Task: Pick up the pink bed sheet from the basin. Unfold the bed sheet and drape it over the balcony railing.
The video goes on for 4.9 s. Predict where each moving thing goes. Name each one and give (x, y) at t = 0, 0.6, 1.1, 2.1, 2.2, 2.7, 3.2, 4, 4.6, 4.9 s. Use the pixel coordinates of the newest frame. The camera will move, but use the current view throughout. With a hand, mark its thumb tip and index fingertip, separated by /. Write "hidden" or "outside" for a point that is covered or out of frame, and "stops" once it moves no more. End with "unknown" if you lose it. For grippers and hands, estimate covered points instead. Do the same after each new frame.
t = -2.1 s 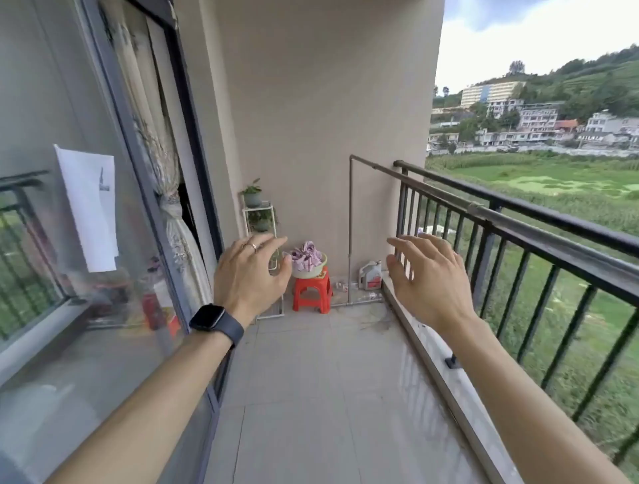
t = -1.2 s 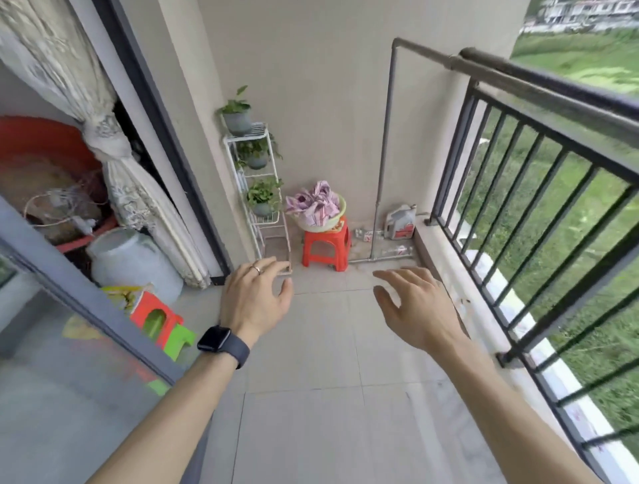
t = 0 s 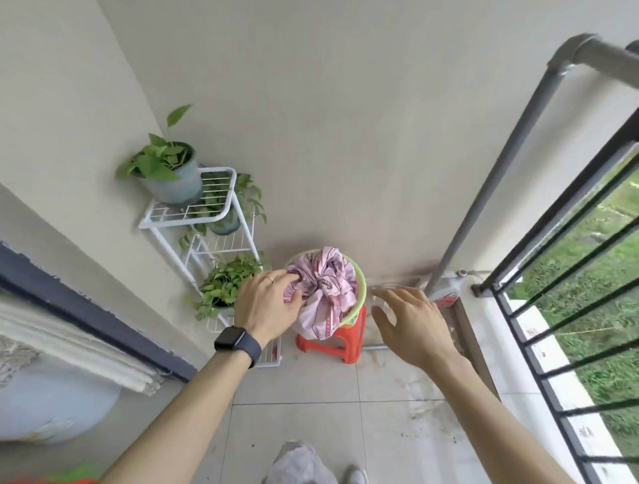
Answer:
pink patterned bed sheet: (321, 289) (321, 289) (315, 282) (324, 185) (303, 194) (320, 160) (321, 135) (406, 108) (556, 135) (614, 169)
left hand: (297, 292)/(296, 279) (302, 255)/(303, 260) (331, 267)/(307, 260) (314, 141)/(336, 134) (303, 136)/(324, 134) (341, 120)/(319, 37) outside (373, 29)/outside (576, 37)/outside (635, 70)/outside
right hand: (377, 309)/(373, 295) (338, 252)/(338, 249) (331, 267)/(344, 259) (349, 153)/(379, 126) (332, 168)/(358, 118) (359, 92)/(356, 75) (355, 73)/(393, 23) (497, 24)/outside outside outside

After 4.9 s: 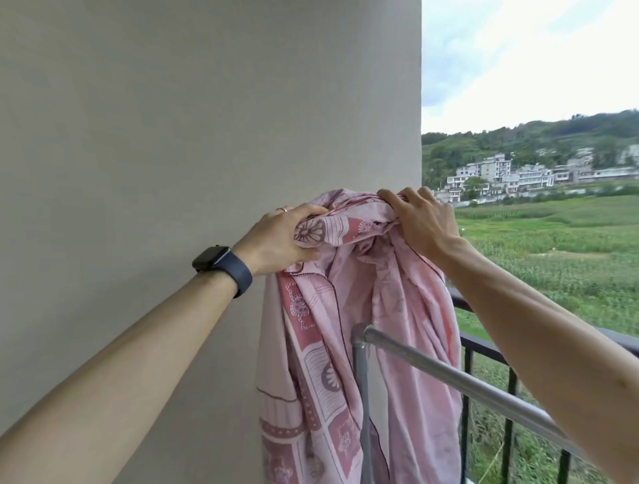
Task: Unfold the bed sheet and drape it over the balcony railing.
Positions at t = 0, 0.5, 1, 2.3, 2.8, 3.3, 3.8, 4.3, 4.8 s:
pink patterned bed sheet: (359, 324) outside outside (422, 414) (430, 483) (404, 455) (430, 438) (423, 458) (407, 453)
left hand: (322, 255)/(326, 211) (426, 399)/(426, 337) (562, 408)/(524, 327) (353, 265)/(353, 267) (361, 313)/(360, 329) (335, 324)/(331, 334) (339, 315)/(337, 320) (331, 304)/(334, 312) (335, 298)/(338, 297)
right hand: (397, 221)/(381, 192) (467, 337)/(448, 307) (555, 333)/(530, 308) (569, 345)/(572, 339) (417, 341)/(445, 334) (459, 375)/(466, 355) (364, 329)/(380, 313) (391, 347)/(407, 333) (472, 403)/(519, 386)

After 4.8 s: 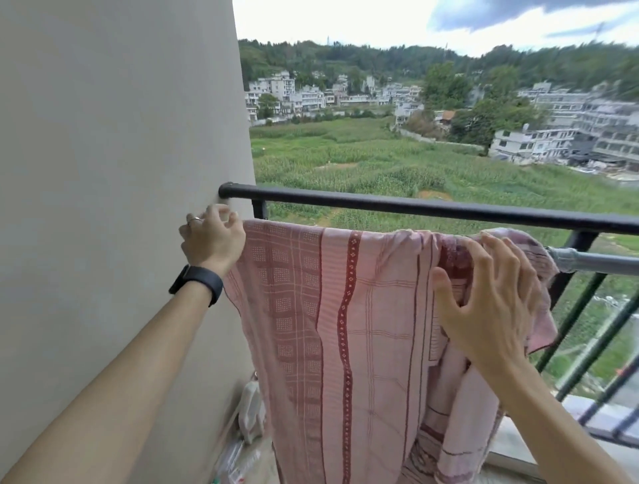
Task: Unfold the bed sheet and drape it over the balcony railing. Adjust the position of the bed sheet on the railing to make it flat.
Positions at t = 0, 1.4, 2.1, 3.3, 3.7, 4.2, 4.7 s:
pink patterned bed sheet: (379, 344) (350, 324) (390, 330) (402, 339) (392, 340) (397, 338) (407, 340)
left hand: (230, 215)/(229, 214) (349, 227)/(340, 218) (360, 236)/(353, 223) (386, 248)/(378, 224) (353, 311)/(315, 296) (324, 361)/(311, 365) (343, 373)/(306, 354)
right hand: (438, 273)/(468, 244) (424, 224)/(434, 207) (464, 233)/(464, 234) (506, 262)/(525, 246) (443, 329)/(472, 343) (465, 387)/(472, 399) (475, 380)/(480, 378)

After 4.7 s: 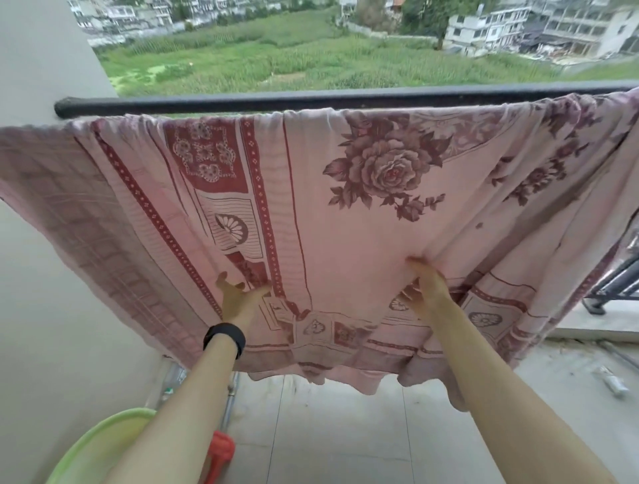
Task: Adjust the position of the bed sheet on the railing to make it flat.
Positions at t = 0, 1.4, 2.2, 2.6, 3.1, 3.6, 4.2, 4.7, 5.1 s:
pink patterned bed sheet: (334, 239) (291, 254) (197, 232) (211, 241) (253, 248) (336, 233) (406, 227) (447, 222) (494, 227)
left hand: (272, 283)/(233, 273) (127, 239)/(92, 230) outside outside (130, 127)/(121, 121) (352, 114)/(342, 102) (400, 94)/(377, 97) (503, 106)/(465, 120) (532, 77)/(498, 85)
right hand: (401, 264)/(407, 262) (250, 223)/(248, 196) (185, 125)/(222, 113) (256, 137)/(287, 93) (355, 102)/(368, 107) (492, 99)/(492, 111) (614, 102)/(624, 96) outside outside

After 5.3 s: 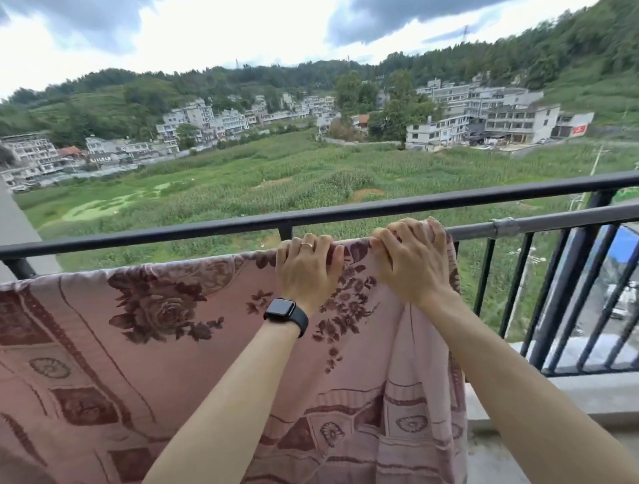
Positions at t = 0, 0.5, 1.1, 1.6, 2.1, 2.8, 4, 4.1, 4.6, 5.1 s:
pink patterned bed sheet: (240, 364) (260, 354) (284, 337) (298, 359) (293, 346) (349, 307) (269, 327) (275, 323) (307, 328) (347, 345)
left hand: (337, 248)/(326, 247) (305, 249)/(298, 245) (265, 262)/(272, 237) (303, 260)/(311, 252) (346, 228)/(330, 210) (470, 212)/(459, 201) (315, 248)/(323, 223) (309, 249)/(321, 224) (388, 233)/(372, 217) (408, 268)/(403, 225)
right hand: (377, 241)/(381, 240) (449, 226)/(459, 215) (460, 202)/(475, 198) (489, 235)/(495, 243) (507, 198)/(497, 215) (516, 200)/(521, 210) (437, 191)/(428, 200) (449, 202)/(446, 211) (443, 218)/(435, 231) (471, 236)/(444, 251)

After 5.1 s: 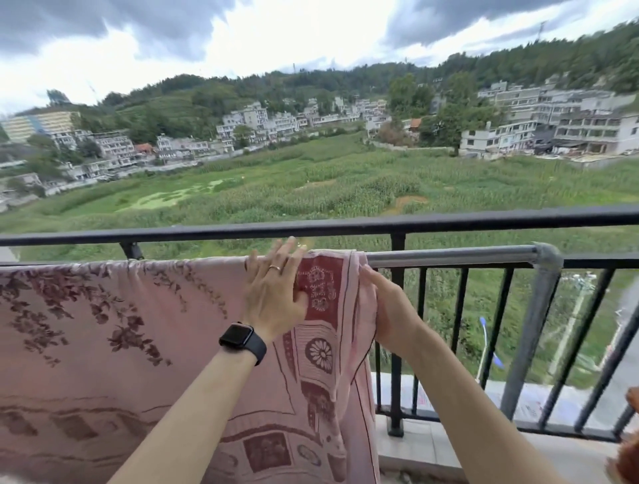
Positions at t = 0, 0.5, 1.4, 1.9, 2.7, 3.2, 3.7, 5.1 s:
pink patterned bed sheet: (195, 364) (195, 380) (175, 388) (177, 389) (81, 422) (68, 429) (77, 432) (101, 434)
left hand: (300, 293)/(302, 247) (264, 298)/(257, 254) (262, 290)/(268, 261) (346, 259)/(329, 246) (293, 235)/(295, 233) (267, 254)/(271, 254) (298, 269)/(298, 263) (305, 269)/(303, 236)
right hand: (358, 267)/(335, 279) (399, 286)/(395, 289) (379, 333)/(394, 367) (358, 374)/(366, 380) (295, 246)/(291, 267) (304, 259)/(307, 254) (293, 295)/(309, 299) (319, 394)/(327, 380)

